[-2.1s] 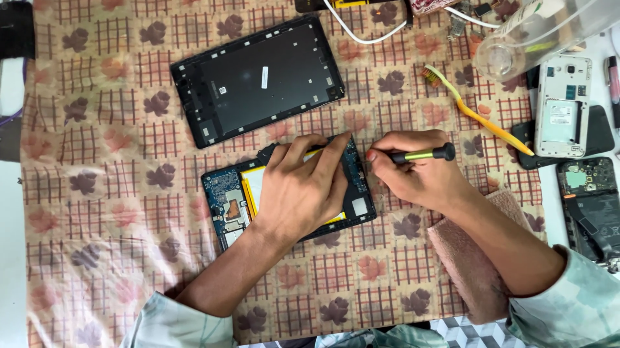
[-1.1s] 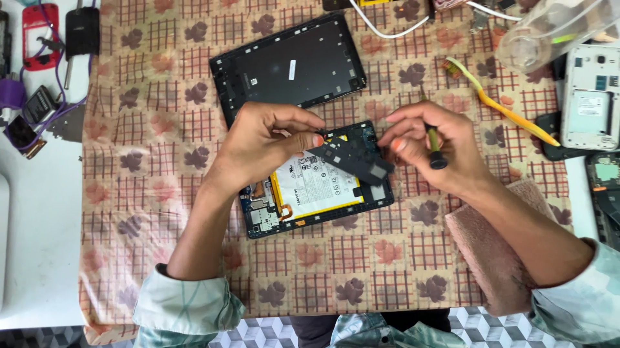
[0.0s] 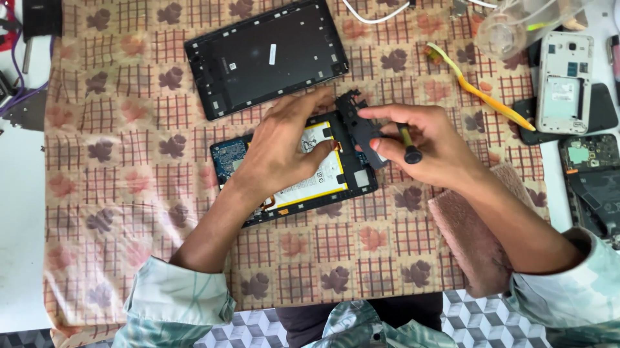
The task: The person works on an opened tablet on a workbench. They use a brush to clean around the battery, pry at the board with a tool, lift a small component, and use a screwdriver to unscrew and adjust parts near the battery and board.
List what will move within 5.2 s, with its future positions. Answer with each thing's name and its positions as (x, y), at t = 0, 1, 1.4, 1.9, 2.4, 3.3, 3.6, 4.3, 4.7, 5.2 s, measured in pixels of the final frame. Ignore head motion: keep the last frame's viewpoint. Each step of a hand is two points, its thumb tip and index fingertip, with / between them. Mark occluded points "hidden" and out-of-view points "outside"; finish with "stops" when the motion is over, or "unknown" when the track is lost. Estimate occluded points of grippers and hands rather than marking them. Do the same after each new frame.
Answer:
green and black precision screwdriver: (407, 140) (417, 113) (413, 115) (413, 115) (416, 113) (415, 113) (416, 113) (414, 113) (419, 110) (415, 113)
small black plastic board cover: (361, 129) (377, 100) stops
left hand: (331, 146)/(328, 89) (339, 152)/(344, 145) (339, 155)/(343, 145) (339, 154)/(343, 145) (342, 149)/(346, 143) (339, 151)/(351, 143) (337, 158)/(350, 145) (343, 175)/(349, 142) (349, 178)/(353, 144) (336, 165)/(342, 145)
right hand: (375, 149)/(360, 116) (380, 127)/(390, 81) stops

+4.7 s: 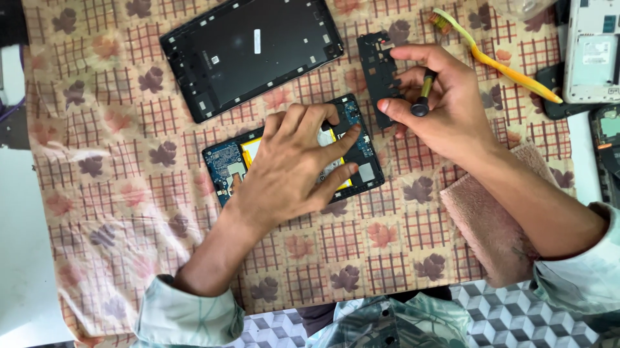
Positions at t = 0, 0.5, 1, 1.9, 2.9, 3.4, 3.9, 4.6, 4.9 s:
green and black precision screwdriver: (426, 88) (422, 92) (421, 93) (422, 93) (424, 93) (426, 90) (443, 80) (406, 101) (404, 100)
small black plastic board cover: (380, 77) (378, 79) (377, 80) (377, 80) (380, 79) (378, 80) (388, 68) (375, 73) (375, 73)
left hand: (353, 171)/(354, 134) (338, 157)/(343, 136) (328, 162)/(346, 139) (335, 168)/(342, 145) (350, 162)/(389, 126) (337, 152)/(349, 95) (344, 142)/(344, 97) (351, 141)/(345, 96) (350, 138)/(348, 95)
right hand: (383, 104)/(391, 58) (382, 108)/(388, 61) (380, 109)/(387, 61) (381, 111)/(389, 61) (381, 108)/(392, 64) (383, 106)/(390, 62) (402, 89)/(420, 71) (365, 125)/(375, 109) (367, 122)/(373, 108)

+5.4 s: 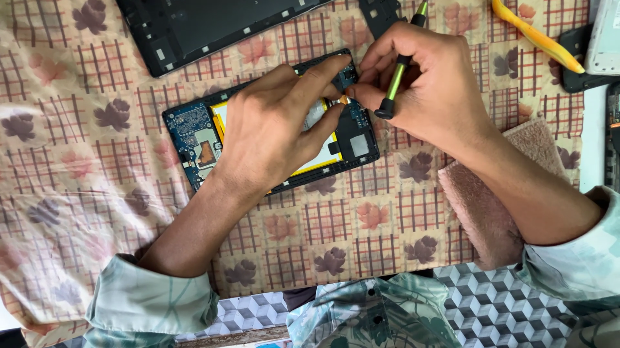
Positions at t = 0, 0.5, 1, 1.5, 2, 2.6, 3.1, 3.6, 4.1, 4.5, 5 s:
green and black precision screwdriver: (404, 60) (405, 58) (404, 59) (400, 65) (392, 61) (399, 60) (395, 72) (424, 61) (431, 43) (429, 34) (426, 38)
small black plastic board cover: (382, 15) (382, 15) (382, 15) (382, 15) (382, 15) (382, 15) (382, 15) (382, 15) (384, 24) (378, 35) (378, 51)
left hand: (338, 104)/(341, 52) (337, 103)/(335, 57) (336, 103)/(339, 63) (332, 102)/(339, 63) (333, 102)/(330, 56) (336, 100)/(332, 56) (335, 97)/(335, 63) (332, 99)/(346, 87) (322, 120)/(340, 98) (318, 126)/(338, 105) (395, 323)/(408, 319)
right hand: (359, 86)/(368, 71) (358, 88)/(370, 73) (358, 90)/(369, 75) (357, 85)/(374, 86) (350, 89)/(364, 78) (360, 93)/(360, 75) (356, 94)/(369, 91) (373, 55)/(394, 53) (387, 52)/(414, 16) (389, 61)/(398, 24) (382, 41)/(396, 33)

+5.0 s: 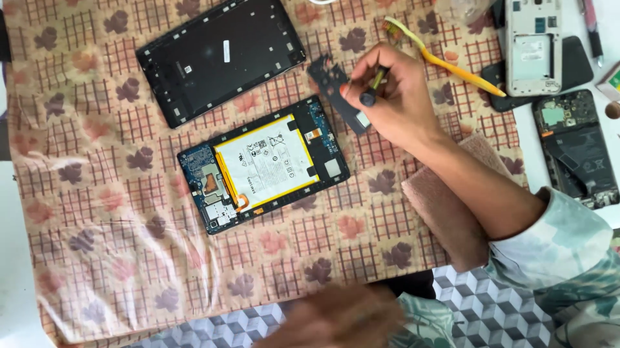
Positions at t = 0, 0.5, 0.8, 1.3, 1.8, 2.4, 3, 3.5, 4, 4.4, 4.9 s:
green and black precision screwdriver: (376, 81) (360, 122) (360, 110) (355, 118) (353, 127) (357, 130) (353, 131) (358, 132) (364, 129) stops
small black plastic board cover: (339, 94) (329, 140) stops
left hand: (381, 326)/(390, 319) (340, 244)/(336, 231) (341, 232)/(334, 217) (341, 229)/(330, 213) (341, 226)/(326, 207) (339, 250)/(321, 219) (331, 197)/(291, 101) (329, 195)/(293, 108) (330, 192)/(294, 110) (330, 195)/(293, 109) (321, 177)/(291, 106)
right hand: (343, 87)/(352, 80) (331, 131)/(338, 129) (328, 134)/(338, 126) (327, 142)/(335, 132) (339, 177)/(329, 139) (337, 174)/(338, 145) (334, 174)/(336, 144) (336, 175)/(337, 147) (351, 183)/(336, 148) (354, 183)/(336, 149) (345, 162)/(338, 146)

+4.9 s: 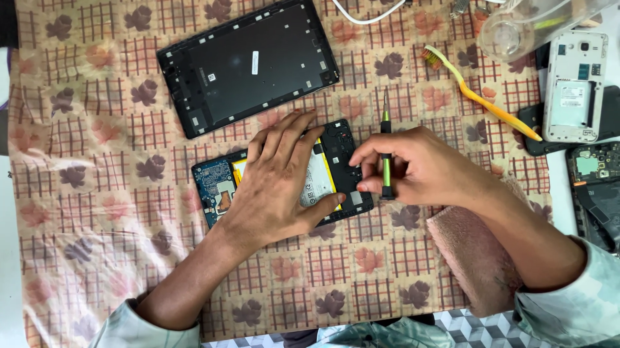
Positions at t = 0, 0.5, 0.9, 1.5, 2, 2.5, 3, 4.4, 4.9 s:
green and black precision screwdriver: (387, 155) (389, 150) (378, 153) (373, 155) (378, 148) (377, 151) (378, 152) (388, 139) (428, 107)
left hand: (339, 203)/(315, 127) (340, 203)/(315, 123) (341, 202)/(320, 133) (342, 191)/(324, 158) (345, 201)/(331, 186) (342, 195)/(332, 185) (359, 221)/(337, 182) (346, 206)/(321, 145) (349, 199)/(330, 146)
right hand: (364, 189)/(359, 171) (360, 188)/(356, 159) (355, 178)/(338, 138) (357, 172)/(342, 142) (375, 164)/(346, 131) (364, 170)/(342, 136) (369, 162)/(342, 138) (357, 173)/(346, 129) (396, 100)/(392, 78)

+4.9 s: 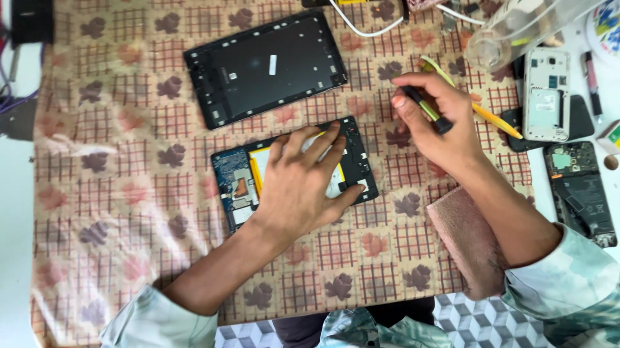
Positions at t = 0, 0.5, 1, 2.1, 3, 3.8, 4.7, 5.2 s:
green and black precision screwdriver: (426, 107) (362, 57) (329, 68) (401, 101) (382, 128) (399, 145) (391, 167) (388, 162)
left hand: (355, 190)/(339, 141) (361, 183)/(341, 138) (361, 182)/(338, 144) (343, 166)/(336, 128) (346, 183)/(346, 177) (341, 182)/(336, 177) (334, 177)/(330, 171) (335, 175)/(331, 168)
right hand: (398, 101)/(394, 82) (323, 61)/(329, 40) (294, 65)/(312, 39) (390, 105)/(395, 86) (375, 139)/(375, 121) (378, 158)/(393, 136) (370, 177)/(418, 148) (375, 176)/(411, 143)

